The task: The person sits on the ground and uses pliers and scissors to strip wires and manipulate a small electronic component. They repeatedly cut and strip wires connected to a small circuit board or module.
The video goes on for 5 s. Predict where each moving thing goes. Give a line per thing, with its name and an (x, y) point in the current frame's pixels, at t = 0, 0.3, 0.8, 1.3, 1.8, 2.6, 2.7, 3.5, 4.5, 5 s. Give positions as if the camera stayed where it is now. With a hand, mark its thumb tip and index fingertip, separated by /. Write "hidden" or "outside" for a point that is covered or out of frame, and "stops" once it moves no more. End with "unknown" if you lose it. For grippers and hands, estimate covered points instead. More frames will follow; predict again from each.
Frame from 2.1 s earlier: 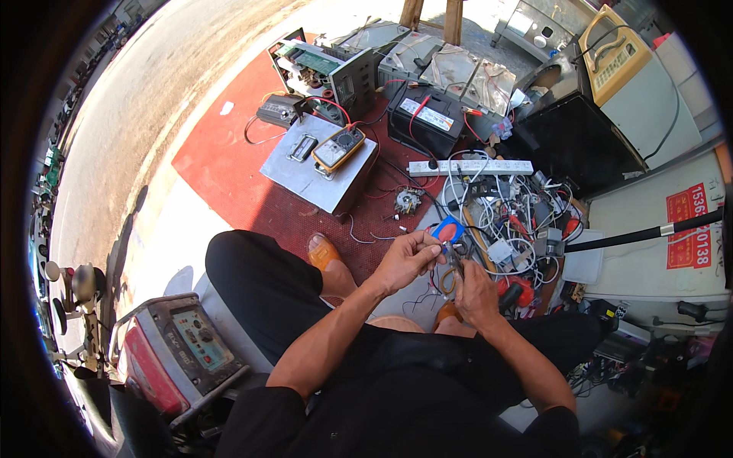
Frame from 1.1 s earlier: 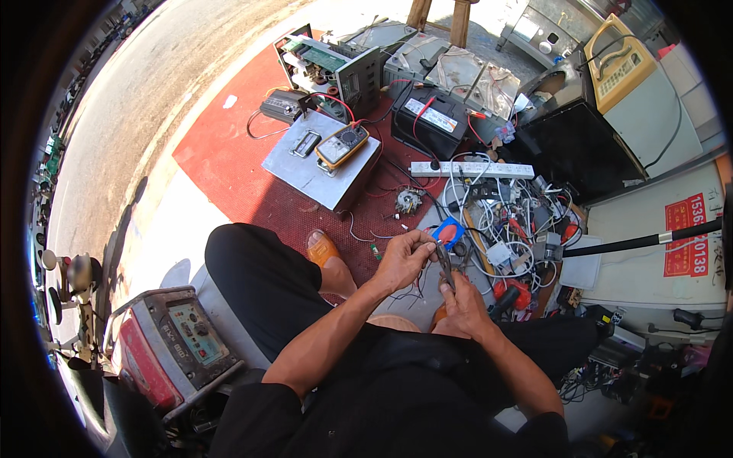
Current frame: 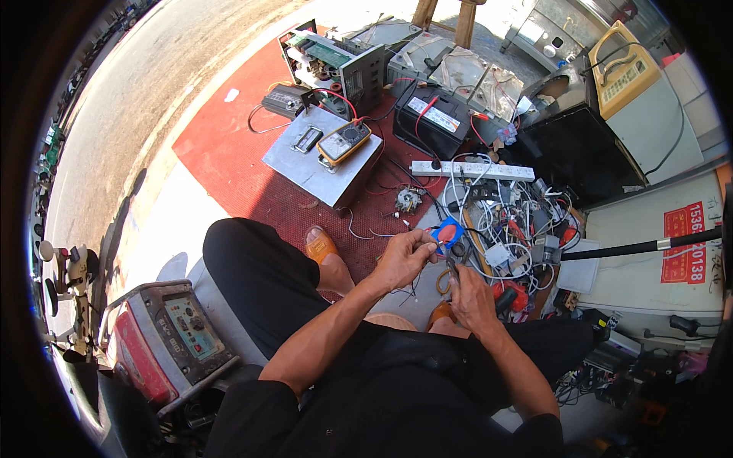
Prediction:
black-handled pliers: (451, 267) (450, 266) (445, 267) (453, 273) (451, 272) (446, 273) (445, 273) (454, 267) (445, 282) (443, 280)
small circuit board with wire harness: (429, 254) (429, 254) (428, 257) (429, 257) (426, 257) (425, 257) (425, 257) (422, 261) stops
right hand: (453, 279)/(457, 267) (453, 280)/(457, 269) (444, 286)/(450, 275) (451, 293)/(448, 295) (451, 294)/(454, 303) (447, 293)/(454, 297) (446, 294)/(453, 297) (454, 290)/(455, 285) (454, 299)/(429, 298) (448, 299)/(425, 299)

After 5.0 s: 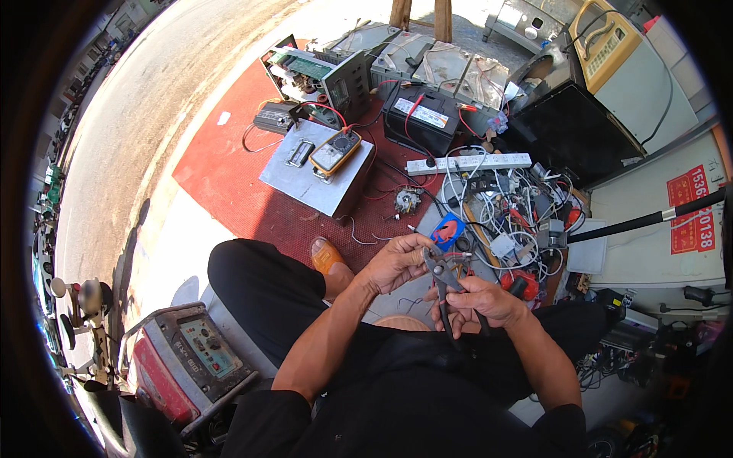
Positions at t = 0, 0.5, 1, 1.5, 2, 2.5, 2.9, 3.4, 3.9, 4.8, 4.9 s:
left hand: (425, 252)/(434, 248) (428, 254)/(432, 254) (428, 265)/(433, 262) (429, 266)/(433, 265) (426, 258)/(433, 256) (425, 256)/(430, 256) (425, 261)/(431, 260) (425, 260)/(430, 259) (424, 262)/(430, 262) stops
right hand: (450, 296)/(428, 298) (445, 291)/(428, 301) (449, 304)/(424, 304) (458, 309)/(427, 305) (459, 305)/(432, 304) (453, 299)/(432, 306) (449, 296)/(436, 315) (449, 302)/(428, 310) (449, 302)/(432, 314) (447, 298)/(442, 321) (447, 298)/(442, 321)

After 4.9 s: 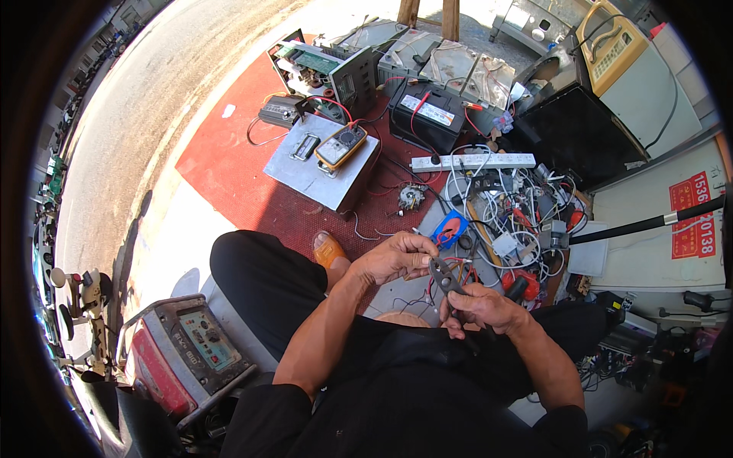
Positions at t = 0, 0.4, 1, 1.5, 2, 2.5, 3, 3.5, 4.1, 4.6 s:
black-handled pliers: (449, 285) (448, 286) (464, 276) (461, 271) (455, 268) (449, 267) (454, 268) (453, 272) (450, 269) (447, 268)
small circuit board with wire harness: (418, 273) (418, 273) (417, 265) (424, 261) (432, 249) (429, 250) (423, 260) (429, 254) (429, 247) (425, 243)
left hand: (431, 261)/(436, 261) (428, 262)/(434, 263) (429, 244)/(432, 246) (438, 245)/(440, 245) (438, 246)/(438, 241) (435, 249)/(434, 244) stops
right hand: (449, 294)/(444, 318) (444, 300)/(438, 319) (464, 295)/(455, 296) (457, 286)/(458, 303) (452, 282)/(458, 299) (446, 283)/(456, 292) (449, 282)/(448, 291) (450, 286)/(455, 300) (448, 283)/(452, 293) (445, 288)/(448, 288)

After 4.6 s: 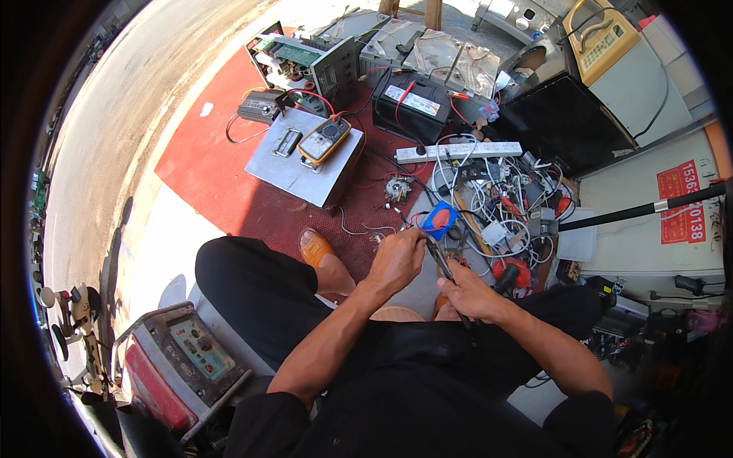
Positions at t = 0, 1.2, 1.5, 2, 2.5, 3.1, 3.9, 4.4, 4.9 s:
black-handled pliers: (441, 262) (448, 256) (462, 263) hidden hidden hidden hidden hidden hidden
small circuit board with wire harness: (417, 237) (411, 224) (414, 225) (435, 235) (431, 251) (421, 245) (425, 233) (418, 244) (410, 220)
roll of black electrical tape: (455, 232) (455, 232) (472, 211) (486, 223) (462, 236) (451, 231) (447, 243) (437, 238) (441, 240)
left hand: (424, 241)/(423, 238) (412, 224)/(413, 221) (415, 220)/(414, 214) (432, 232)/(444, 228) (450, 236)/(450, 226) (439, 234)/(441, 222) (437, 237)/(446, 224) (433, 230)/(437, 223) (428, 236)/(438, 220)
right hand: (439, 282)/(442, 281) (445, 250)/(450, 239) (470, 217)/(465, 219) (505, 221)/(477, 231) (469, 247)/(466, 233) (458, 245)/(456, 227) (449, 263)/(448, 246) (441, 260)/(440, 245) (447, 254)/(453, 240)

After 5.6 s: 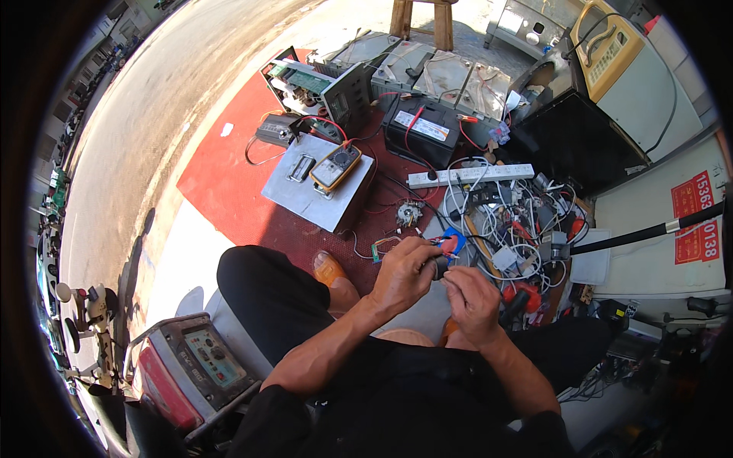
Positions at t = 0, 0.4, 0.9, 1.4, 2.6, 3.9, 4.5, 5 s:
small circuit board with wire harness: (410, 246) (409, 247) (389, 241) (385, 250) (400, 237) (420, 262) (427, 275) (428, 264)
roll of black electrical tape: (440, 267) (440, 265) (439, 264) (436, 261) (435, 259) (465, 272) (437, 274) (439, 275)
right hand: (448, 282)/(450, 273) (446, 278)/(449, 272) (451, 278)/(452, 272) (451, 275)/(457, 263) (451, 272)/(455, 253) (468, 268)/(470, 262) (449, 266)/(448, 260) (449, 265)/(450, 260)

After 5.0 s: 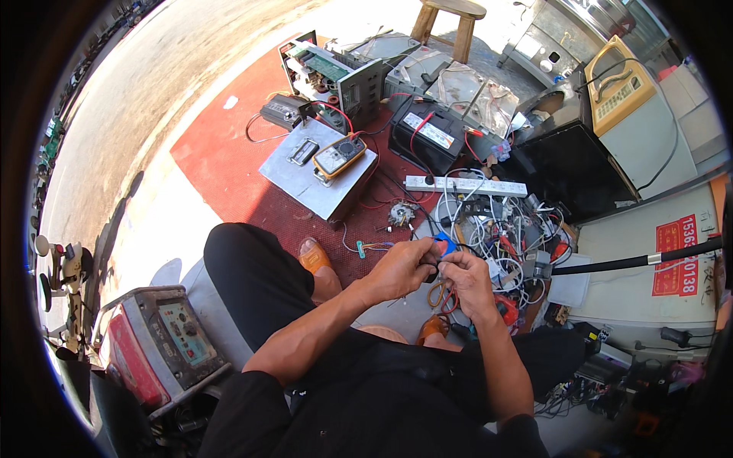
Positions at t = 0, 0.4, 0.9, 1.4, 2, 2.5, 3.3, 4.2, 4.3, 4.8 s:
small circuit board with wire harness: (421, 263) (430, 264) (431, 276) (425, 252) (413, 282) (427, 267) (401, 272) (414, 260) (411, 257) (409, 278)
roll of black electrical tape: (431, 275) (435, 274) (443, 265) (452, 256) (437, 277) (453, 261) (433, 276) (438, 261) (438, 270) (432, 275)
left hand: (431, 269)/(438, 254) (431, 267)/(440, 258) (435, 278)/(440, 271) (434, 257)/(434, 244) (430, 262)/(435, 262) (437, 274)/(437, 266) (415, 248)/(423, 244) (424, 252)/(426, 247) (423, 249)/(423, 245) (431, 254)/(432, 254)
right hand: (441, 266)/(443, 262) (457, 256)/(451, 260) (447, 257)/(445, 266) (471, 260)/(475, 275) (455, 275)/(439, 284) (486, 243)/(454, 257) (459, 266)/(432, 281) (479, 274)/(435, 272) (468, 279)/(434, 281) (452, 273)/(434, 283)

